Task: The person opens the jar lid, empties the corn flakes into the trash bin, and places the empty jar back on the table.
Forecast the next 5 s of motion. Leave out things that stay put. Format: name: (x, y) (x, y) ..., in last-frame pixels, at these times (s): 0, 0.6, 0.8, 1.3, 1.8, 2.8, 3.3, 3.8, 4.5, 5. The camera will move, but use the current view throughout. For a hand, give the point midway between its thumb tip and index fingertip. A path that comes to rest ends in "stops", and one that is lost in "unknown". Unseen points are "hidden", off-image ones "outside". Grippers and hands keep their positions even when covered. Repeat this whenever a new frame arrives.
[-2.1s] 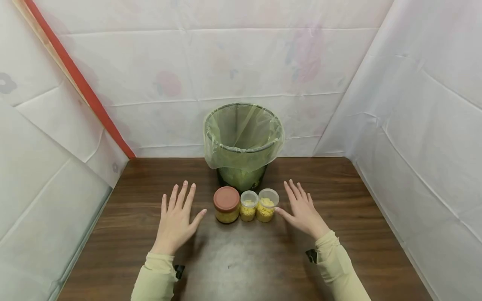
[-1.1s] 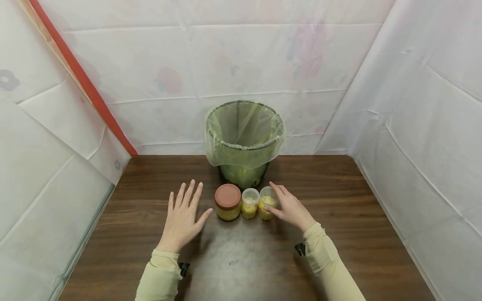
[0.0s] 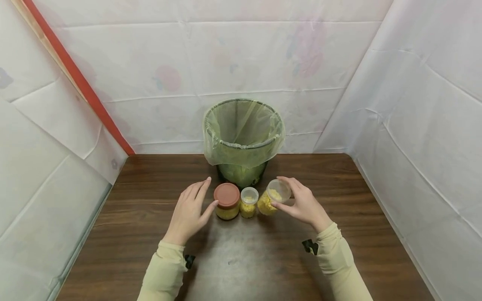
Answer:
clear plastic jar of corn flakes: (272, 199) (272, 198) (269, 197) (258, 198) (252, 200) (249, 200) (247, 200) stops
clear round jar lid: (279, 190) (280, 189) (278, 189) (271, 190) (267, 192) (265, 190) stops
left hand: (207, 191) (214, 192) (218, 193) (233, 200) (240, 205) (239, 203) stops
right hand: (270, 192) (270, 191) (268, 190) (261, 191) (256, 193) (254, 191) (254, 185) (254, 179) stops

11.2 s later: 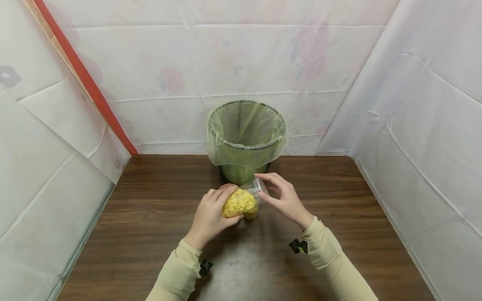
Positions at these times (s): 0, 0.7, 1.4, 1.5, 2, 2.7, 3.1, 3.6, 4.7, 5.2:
clear plastic jar of corn flakes: (242, 201) (246, 202) (245, 207) (245, 208) (243, 208) (242, 204) (240, 202) (227, 202) (205, 200) (202, 201)
clear round jar lid: (261, 188) (264, 192) (264, 197) (265, 198) (267, 195) (271, 188) (275, 184) (280, 180) (288, 177) (289, 175)
left hand: (233, 203) (236, 205) (238, 211) (238, 212) (238, 214) (234, 213) (233, 210) (222, 208) (202, 206) (198, 206)
right hand: (251, 185) (254, 190) (252, 197) (252, 197) (256, 195) (263, 186) (268, 183) (272, 179) (278, 175) (279, 173)

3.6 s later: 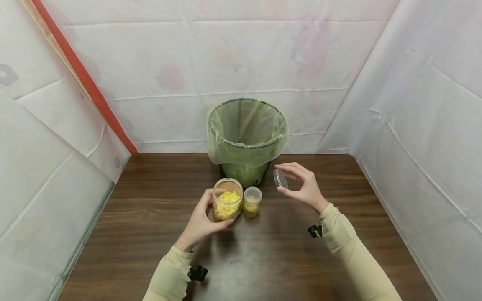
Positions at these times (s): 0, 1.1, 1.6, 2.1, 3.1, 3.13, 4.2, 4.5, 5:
clear plastic jar of corn flakes: (227, 201) (205, 200) (202, 200) (199, 201) (197, 201) stops
clear round jar lid: (280, 179) (289, 176) (290, 174) (291, 172) (298, 174) (298, 174) (297, 174) (299, 173) (301, 173)
left hand: (222, 208) (202, 205) (198, 205) (195, 205) (193, 205) stops
right hand: (272, 178) (279, 174) (279, 172) (280, 170) (287, 172) (287, 172) (288, 173) stops

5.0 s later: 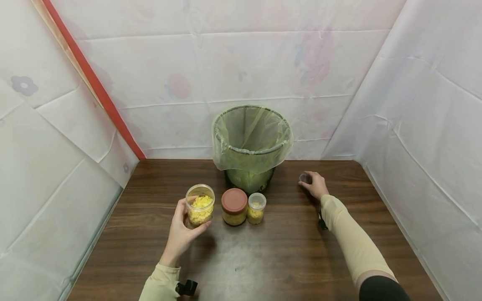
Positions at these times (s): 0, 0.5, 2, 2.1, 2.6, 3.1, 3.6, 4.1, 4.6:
clear plastic jar of corn flakes: (200, 207) (199, 206) (201, 201) (202, 200) (203, 189) (207, 176) (208, 163) (209, 155) (210, 147)
left hand: (196, 211) (195, 211) (198, 206) (198, 204) (200, 195) (202, 182) (204, 168) (203, 161) (200, 151)
right hand: (296, 177) (296, 179) (298, 174) (298, 174) (295, 167) (291, 156) (283, 142) (276, 143) (277, 143)

